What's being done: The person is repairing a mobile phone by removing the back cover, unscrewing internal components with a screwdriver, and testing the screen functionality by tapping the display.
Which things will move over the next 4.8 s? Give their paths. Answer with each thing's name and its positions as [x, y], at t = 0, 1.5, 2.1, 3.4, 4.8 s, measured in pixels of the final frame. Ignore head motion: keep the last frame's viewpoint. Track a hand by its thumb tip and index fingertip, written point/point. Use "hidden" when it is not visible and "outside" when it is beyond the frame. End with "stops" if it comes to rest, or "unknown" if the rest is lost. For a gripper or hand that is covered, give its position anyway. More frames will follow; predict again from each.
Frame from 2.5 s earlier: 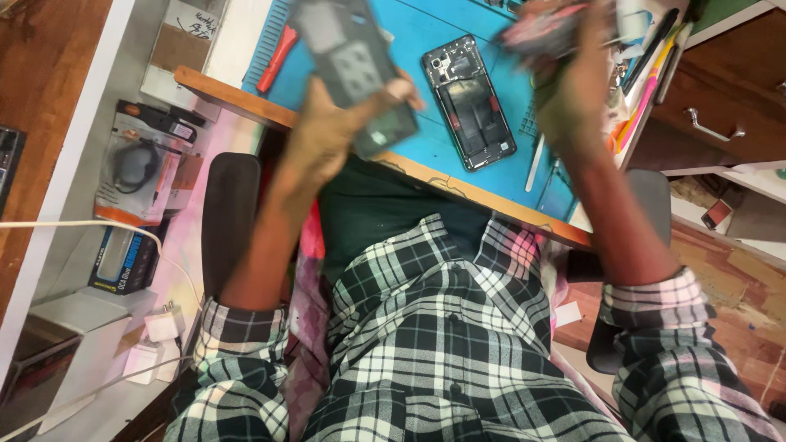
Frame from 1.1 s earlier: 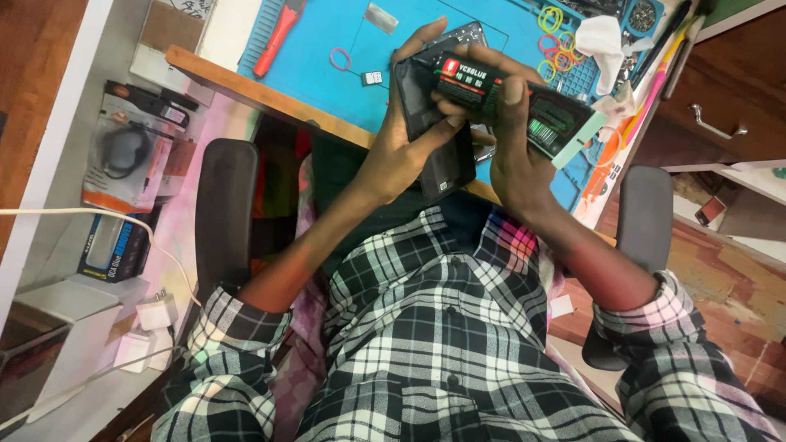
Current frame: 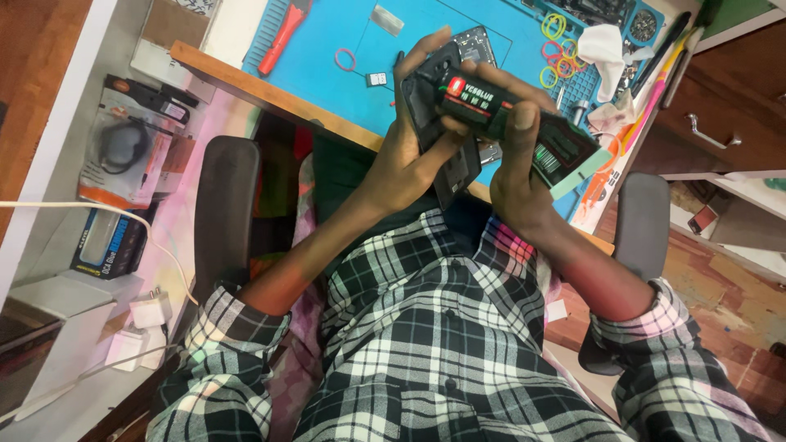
black phone back cover: [438, 128] [439, 124] [440, 122] [410, 99] [436, 96]
black and green glue tube: [516, 124] [536, 110] [543, 100] [574, 93] [480, 156]
left hand: [465, 127]/[442, 48] [470, 124]/[442, 43] [464, 123]/[443, 44] [439, 105]/[433, 46] [402, 65]/[444, 28]
right hand: [529, 114]/[491, 71] [550, 98]/[513, 54] [552, 91]/[515, 52] [604, 94]/[558, 46] [463, 147]/[443, 114]

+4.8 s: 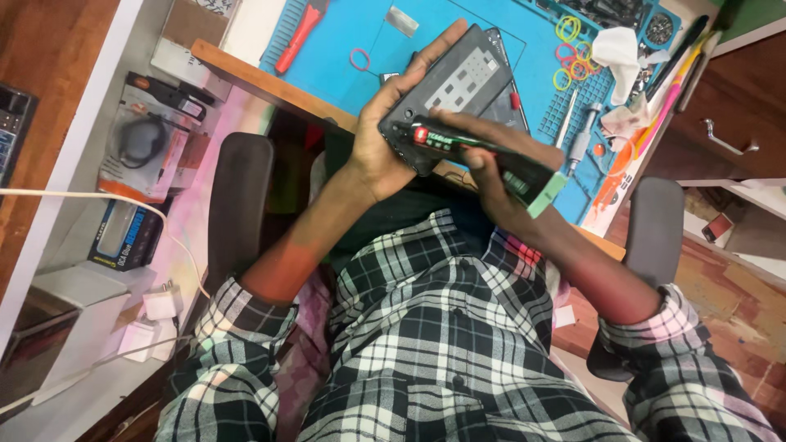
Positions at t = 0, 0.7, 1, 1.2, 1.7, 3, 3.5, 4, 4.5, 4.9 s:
black and green glue tube: [489, 157] [475, 164] [479, 159] [479, 159] [482, 155] [500, 130] [505, 123] [508, 119] [511, 116] [519, 114]
right hand: [473, 147]/[453, 115] [461, 151]/[442, 121] [465, 148]/[443, 119] [469, 144]/[446, 115] [477, 135]/[451, 110] [496, 114]/[471, 88] [500, 107]/[479, 82] [505, 104]/[483, 79] [509, 98]/[490, 73] [512, 91]/[498, 65]

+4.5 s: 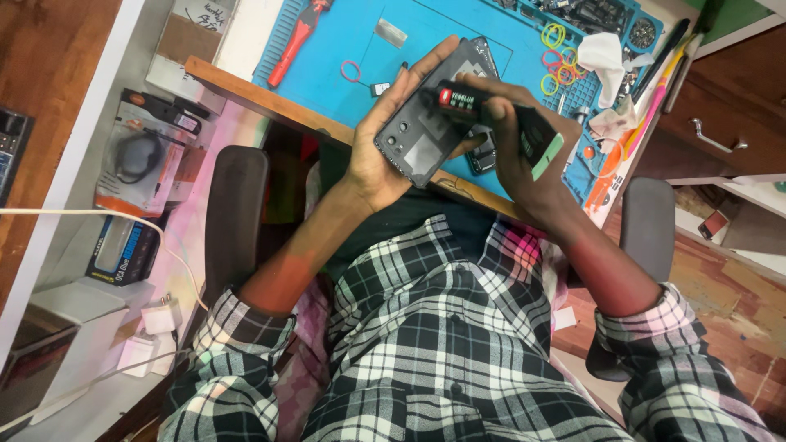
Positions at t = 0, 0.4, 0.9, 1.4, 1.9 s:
black and green glue tube: [499, 119] [507, 117] [515, 102] [529, 94] [543, 84]
right hand: [495, 102]/[476, 79] [498, 96]/[484, 71] [508, 84]/[497, 61] [519, 75]/[508, 57] [537, 64]/[519, 44]

